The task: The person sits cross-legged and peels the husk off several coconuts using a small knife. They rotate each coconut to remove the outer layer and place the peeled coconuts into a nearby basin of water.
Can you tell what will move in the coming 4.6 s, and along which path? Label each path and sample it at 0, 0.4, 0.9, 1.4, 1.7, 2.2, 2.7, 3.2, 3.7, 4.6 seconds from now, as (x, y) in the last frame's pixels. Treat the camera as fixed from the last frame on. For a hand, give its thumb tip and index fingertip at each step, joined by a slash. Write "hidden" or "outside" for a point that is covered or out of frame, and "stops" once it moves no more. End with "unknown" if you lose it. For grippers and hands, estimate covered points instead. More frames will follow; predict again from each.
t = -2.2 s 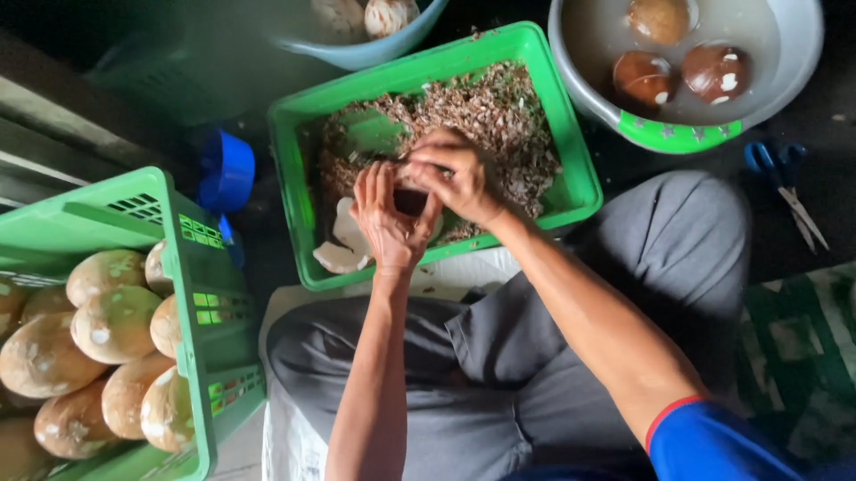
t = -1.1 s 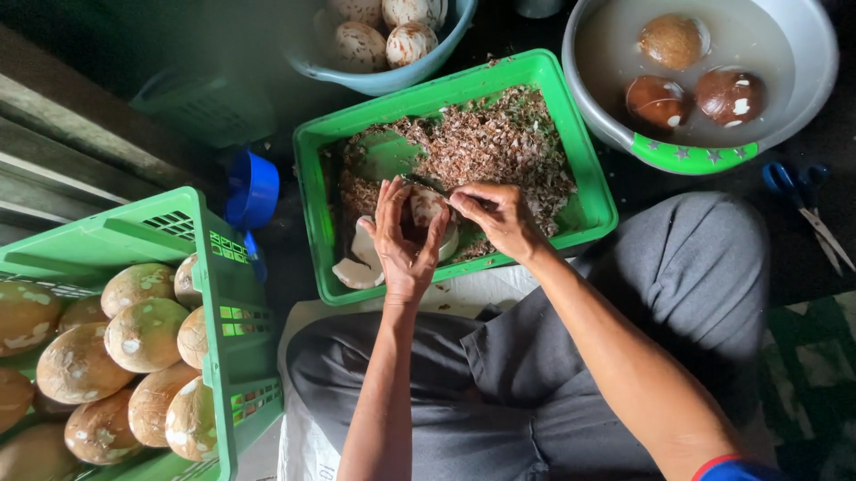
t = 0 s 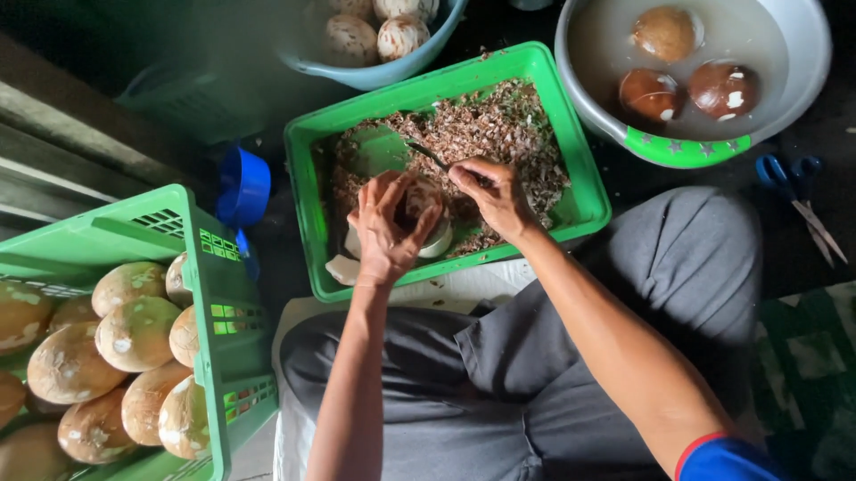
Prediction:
black peeling knife: (433, 158) (393, 197) (396, 176) (433, 166) hidden hidden hidden hidden (440, 222) (482, 192)
partly peeled coconut: (419, 203) (408, 212) (413, 208) (418, 202) (424, 191) (409, 211) (409, 211) (409, 211) (409, 211) (401, 218)
large white coconut piece: (349, 253) (349, 253) (349, 253) (349, 253) (349, 253) (358, 220) (358, 232) (352, 238) (323, 270) hidden
small white coconut piece: hidden hidden hidden hidden hidden (604, 63) (605, 53) (448, 7) hidden hidden
left hand: (438, 213)/(415, 174) (444, 213)/(417, 183) (444, 212)/(414, 181) (444, 213)/(406, 175) (459, 187)/(425, 147) (362, 215)/(340, 206) (332, 212)/(322, 216) (356, 230)/(344, 228) (354, 293)/(351, 301) (347, 216)/(353, 212)
right hand: (447, 174)/(438, 173) (416, 201)/(411, 195) (417, 182)/(413, 180) (449, 174)/(442, 166) (435, 162)/(434, 171) (595, 69)/(600, 74) (591, 67)/(596, 51) outside (469, 228)/(470, 220) (502, 199)/(491, 190)

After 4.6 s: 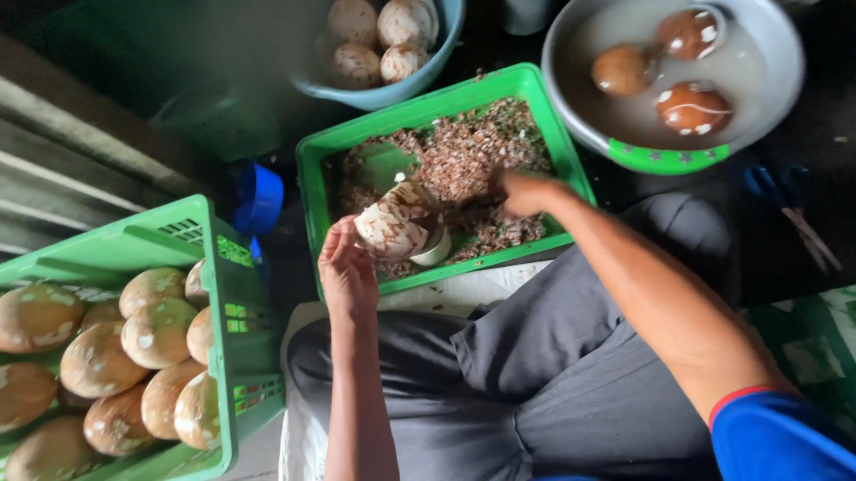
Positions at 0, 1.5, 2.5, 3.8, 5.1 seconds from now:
black peeling knife: (479, 202) (442, 192) (433, 164) (360, 218) (385, 213)
partly peeled coconut: (399, 223) (417, 220) (417, 210) (400, 227) (415, 224)
left hand: (348, 220)/(354, 217) (382, 140)/(391, 158) (434, 214)/(404, 173) (425, 231)/(404, 181) (430, 225)/(409, 178)
right hand: (497, 208)/(487, 199) (473, 201)/(454, 187) (444, 182)/(446, 178) (382, 213)/(382, 210) (409, 214)/(405, 209)

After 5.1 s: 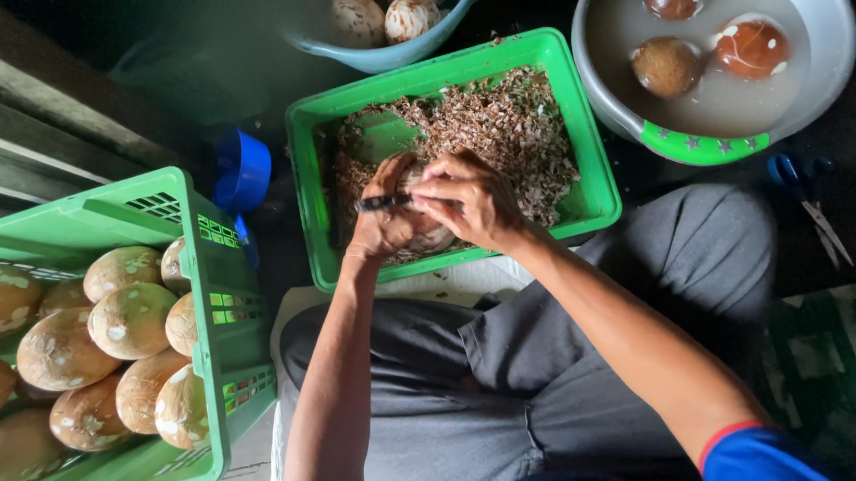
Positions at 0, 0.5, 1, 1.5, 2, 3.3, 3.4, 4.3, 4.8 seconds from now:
black peeling knife: (391, 200) (383, 178) (379, 170) (383, 167) (383, 191) (394, 196) (414, 161) (390, 187) (357, 192)
left hand: (438, 212)/(416, 158) (445, 211)/(413, 155) (444, 210)/(391, 139) (450, 209)/(394, 128) (444, 216)/(412, 155) (443, 203)/(423, 159) (447, 204)/(422, 164) (449, 201)/(412, 152) (432, 197)/(420, 192)
right hand: (419, 202)/(414, 196) (416, 180)/(409, 178) (397, 163)/(396, 162) (402, 166)/(401, 165) (407, 191)/(408, 190) (415, 197)/(412, 191) (428, 169)/(427, 164) (420, 184)/(417, 187) (389, 175)/(387, 178)

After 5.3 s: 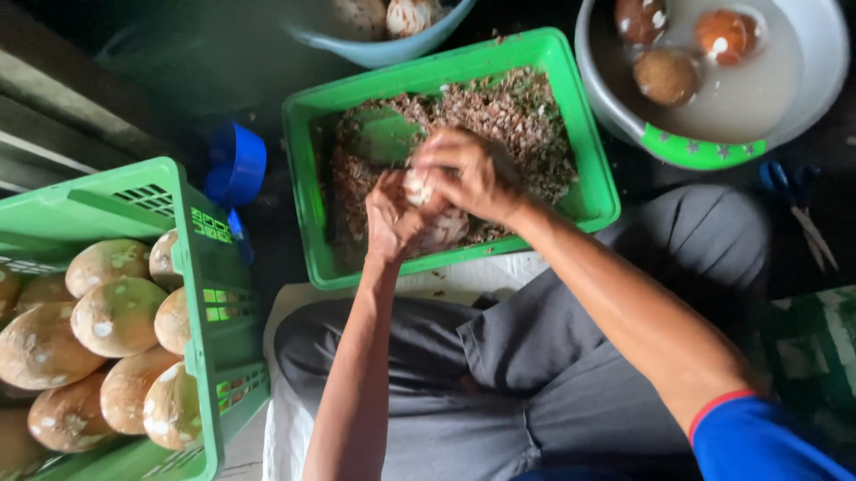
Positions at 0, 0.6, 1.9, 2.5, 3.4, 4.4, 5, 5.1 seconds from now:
black peeling knife: (399, 166) (451, 142) (390, 190) (440, 149) (406, 173) (399, 187) (402, 148) (389, 171)
left hand: (443, 193)/(415, 181) (473, 206)/(422, 146) (460, 192)/(425, 161) (468, 205)/(429, 167) (455, 209)/(427, 185) (469, 203)/(428, 152) (468, 198)/(427, 156) (457, 211)/(408, 174)
right hand: (420, 172)/(416, 170) (459, 163)/(455, 161) (409, 189)/(406, 183) (449, 158)/(448, 156) (432, 175)/(429, 167) (425, 183)/(420, 179) (422, 151)/(421, 148) (408, 174)/(409, 167)

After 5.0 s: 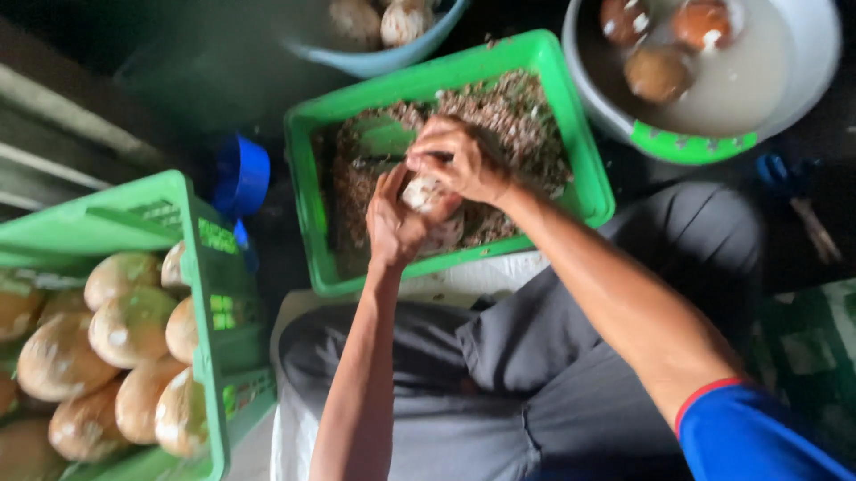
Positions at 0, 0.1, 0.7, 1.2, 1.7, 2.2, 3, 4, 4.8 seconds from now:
black peeling knife: (391, 159) (379, 182) (418, 161) (405, 152) (386, 175) (404, 145) (382, 156) (397, 155) hidden
left hand: (458, 204)/(417, 165) (449, 217)/(400, 183) (460, 213)/(420, 170) (456, 205)/(417, 160) (444, 212)/(409, 182) (451, 201)/(416, 155) (457, 211)/(420, 161) (459, 210)/(419, 165) (382, 166)/(356, 166)
right hand: (410, 161)/(409, 158) (398, 183)/(398, 177) (437, 169)/(436, 165) (427, 160)/(423, 160) (399, 181)/(397, 176) (421, 157)/(422, 148) (402, 157)/(405, 159) (411, 166)/(413, 161) (453, 200)/(450, 199)

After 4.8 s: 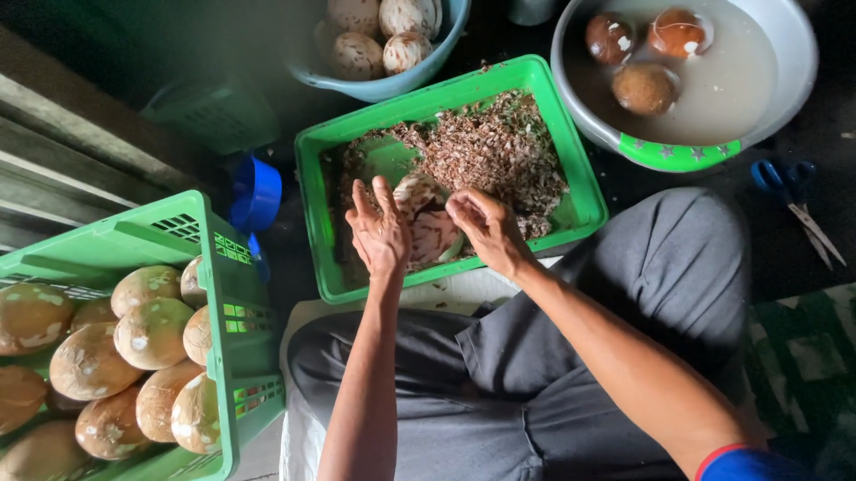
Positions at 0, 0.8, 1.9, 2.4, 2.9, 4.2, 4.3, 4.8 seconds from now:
black peeling knife: hidden (509, 199) (509, 199) (509, 199) (509, 199) (498, 200) (504, 203) (468, 197)
partly peeled coconut: (425, 222) (707, 59) (573, 77) outside outside hidden hidden hidden
dark brown coconut: hidden hidden hidden hidden hidden (445, 204) (435, 206) (385, 219)
left hand: (381, 179)/(359, 180) (470, 198)/(421, 158) (463, 188)/(421, 159) (456, 186)/(420, 181) (475, 171)/(433, 162) (473, 230)/(429, 179) (463, 232)/(418, 183) (419, 236)/(369, 195)
right hand: (449, 209)/(447, 209) (715, 80)/(710, 69) (605, 51)/(601, 45) outside outside (518, 208)/(519, 198) (534, 221)/(535, 215) (520, 215)/(525, 216)

